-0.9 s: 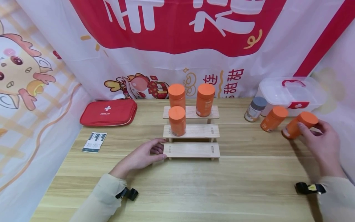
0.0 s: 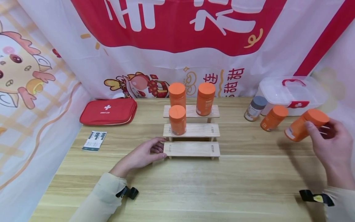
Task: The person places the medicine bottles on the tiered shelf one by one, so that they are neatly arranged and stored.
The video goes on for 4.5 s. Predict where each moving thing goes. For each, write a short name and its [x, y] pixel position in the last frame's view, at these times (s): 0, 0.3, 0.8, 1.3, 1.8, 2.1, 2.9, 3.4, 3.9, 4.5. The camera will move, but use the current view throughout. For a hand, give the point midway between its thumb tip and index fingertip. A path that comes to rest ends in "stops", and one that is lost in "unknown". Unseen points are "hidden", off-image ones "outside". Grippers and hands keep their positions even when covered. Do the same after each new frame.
orange bottle with white label: [306, 125] [301, 122] [283, 118] [263, 118] [244, 118] [233, 118] [209, 118] [205, 120] stops
right hand: [312, 120] [308, 116] [287, 112] [264, 113] [244, 114] [233, 113] [208, 113] [204, 115] [204, 115] [219, 113]

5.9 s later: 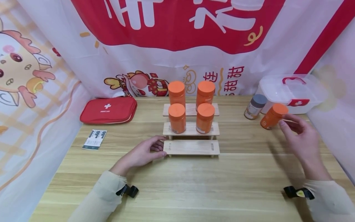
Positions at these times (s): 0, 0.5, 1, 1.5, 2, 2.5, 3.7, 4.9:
small orange bottle: [274, 117] [274, 117] [274, 116] [274, 116] [274, 117] [275, 118] [262, 123] [232, 135]
right hand: [279, 118] [281, 114] [276, 110] [276, 109] [275, 110] [277, 112] [265, 117] [233, 131]

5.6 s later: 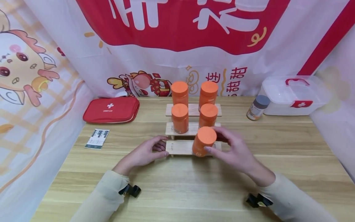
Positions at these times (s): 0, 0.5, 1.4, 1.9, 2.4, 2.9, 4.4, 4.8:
small orange bottle: [204, 142] [188, 141] [180, 140] stops
right hand: [204, 139] [186, 139] [178, 137] [178, 137] [178, 138] [188, 141] [253, 117] [260, 111]

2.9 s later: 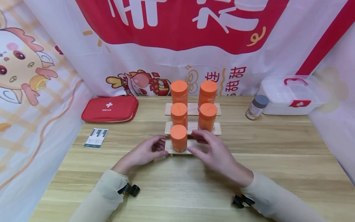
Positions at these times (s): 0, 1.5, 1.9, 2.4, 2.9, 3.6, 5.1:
gray-capped bottle: [257, 107] [257, 107] [257, 107] [257, 107] [256, 107] [256, 107] [252, 117]
right hand: [187, 140] [252, 116] [259, 110] [259, 103] [257, 102] [257, 102] [255, 113]

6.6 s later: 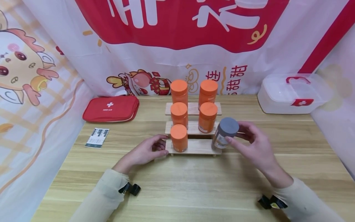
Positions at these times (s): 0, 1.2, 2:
gray-capped bottle: [225, 134] [207, 138] hidden
right hand: [227, 130] [206, 135] unknown

